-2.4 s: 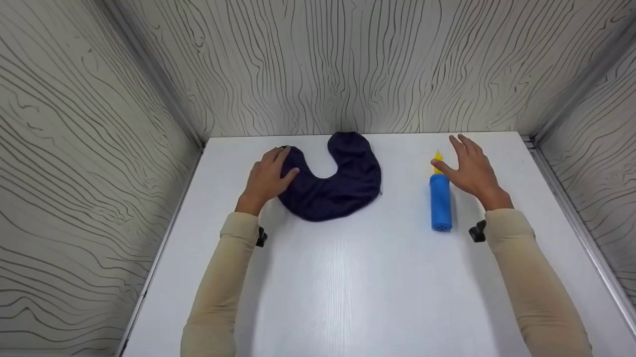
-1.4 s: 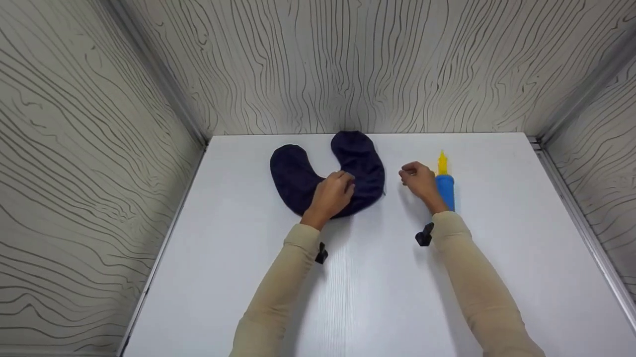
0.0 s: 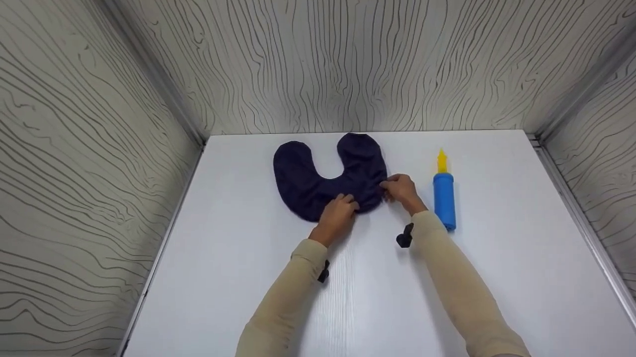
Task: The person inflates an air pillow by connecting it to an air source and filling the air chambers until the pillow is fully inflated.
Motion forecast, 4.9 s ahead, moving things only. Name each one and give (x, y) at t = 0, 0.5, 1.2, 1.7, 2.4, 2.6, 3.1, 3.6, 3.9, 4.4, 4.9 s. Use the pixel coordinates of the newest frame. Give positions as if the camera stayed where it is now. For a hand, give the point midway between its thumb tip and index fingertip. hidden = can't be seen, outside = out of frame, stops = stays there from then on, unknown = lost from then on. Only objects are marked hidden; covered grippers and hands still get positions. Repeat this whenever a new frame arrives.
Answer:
left hand: (363, 218) (348, 221) (356, 219) (371, 224) stops
right hand: (391, 192) (388, 208) (392, 203) (390, 201) (384, 200) stops

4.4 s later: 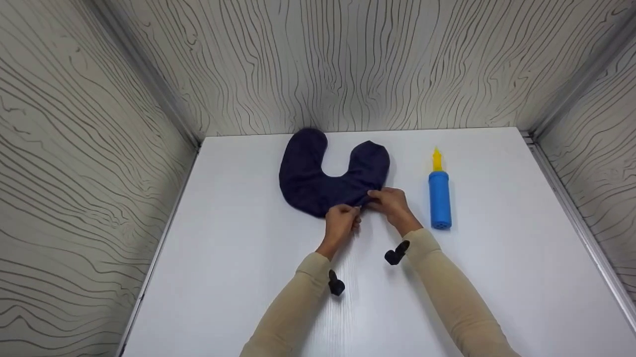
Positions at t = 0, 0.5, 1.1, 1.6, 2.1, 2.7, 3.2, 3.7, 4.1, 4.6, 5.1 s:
left hand: (367, 219) (364, 219) (361, 220) (354, 221) (349, 222) (351, 220) (350, 222) (340, 222) (335, 221) stops
right hand: (378, 202) (378, 201) (377, 199) (380, 196) (383, 193) (377, 201) (378, 204) (383, 199) (388, 195) (388, 195) (380, 200)

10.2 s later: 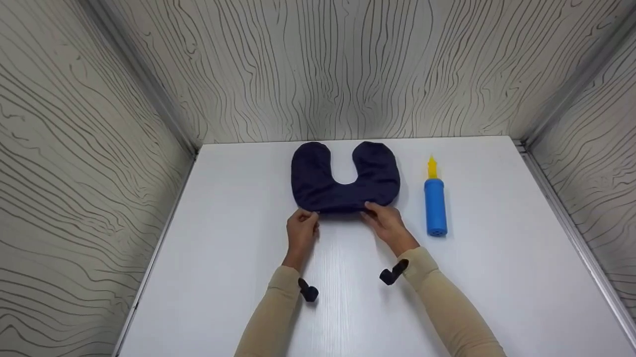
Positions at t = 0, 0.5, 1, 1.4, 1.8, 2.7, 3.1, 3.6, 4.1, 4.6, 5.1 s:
left hand: (323, 225) (316, 224) (313, 224) (312, 224) (312, 224) (314, 218) (331, 213) (347, 215) (353, 223) (352, 220) (350, 211)
right hand: (375, 211) (377, 211) (379, 210) (380, 211) (379, 212) (379, 214) (382, 221) stops

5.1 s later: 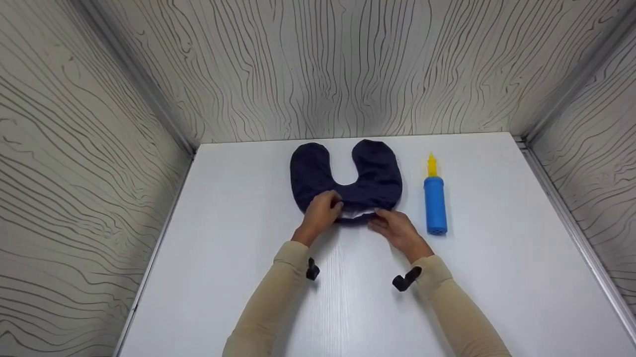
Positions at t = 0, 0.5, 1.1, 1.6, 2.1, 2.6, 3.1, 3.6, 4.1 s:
right hand: (382, 219) (386, 219) (390, 202) (380, 190) (378, 193) (378, 213) (378, 205) (380, 203) (384, 200)

